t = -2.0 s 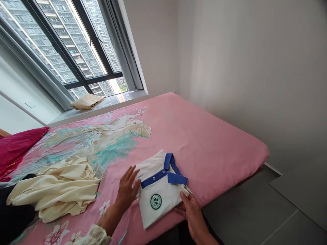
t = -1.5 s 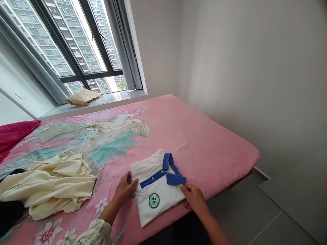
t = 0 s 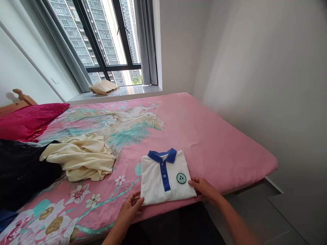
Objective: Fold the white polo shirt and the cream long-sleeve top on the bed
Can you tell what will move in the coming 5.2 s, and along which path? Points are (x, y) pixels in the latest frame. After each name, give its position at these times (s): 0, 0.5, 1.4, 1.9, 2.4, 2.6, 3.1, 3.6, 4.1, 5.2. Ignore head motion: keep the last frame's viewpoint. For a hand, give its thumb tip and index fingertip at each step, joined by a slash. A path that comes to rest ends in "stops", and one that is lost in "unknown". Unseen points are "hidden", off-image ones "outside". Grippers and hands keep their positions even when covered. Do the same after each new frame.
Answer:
white polo shirt with blue collar: (166, 178) (165, 181) (165, 178) (165, 177) (165, 177) (165, 177) (165, 177) (164, 175) (165, 177) (177, 164)
left hand: (145, 196)/(142, 193) (142, 196)/(141, 188) (144, 170)/(143, 166) (146, 158)/(146, 160) (145, 157)/(146, 159) (144, 159)/(143, 155) (155, 170)/(146, 158) (160, 188)/(160, 173) (169, 195)/(170, 180) (163, 150)/(161, 150)
right hand: (188, 180)/(187, 183) (191, 185)/(192, 182) (189, 164)/(187, 160) (185, 159)/(184, 159) (182, 150)/(182, 151) (183, 153)/(182, 148) (171, 165)/(177, 154) (176, 185)/(177, 168) (171, 205)/(168, 185) (197, 164)/(193, 159)

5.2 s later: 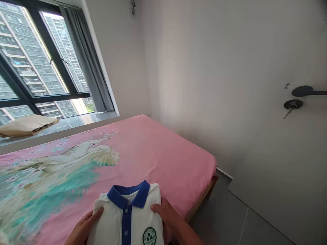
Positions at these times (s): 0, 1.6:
white polo shirt with blue collar: (127, 221) (187, 167)
left hand: (106, 208)/(109, 206) (178, 174)/(176, 166)

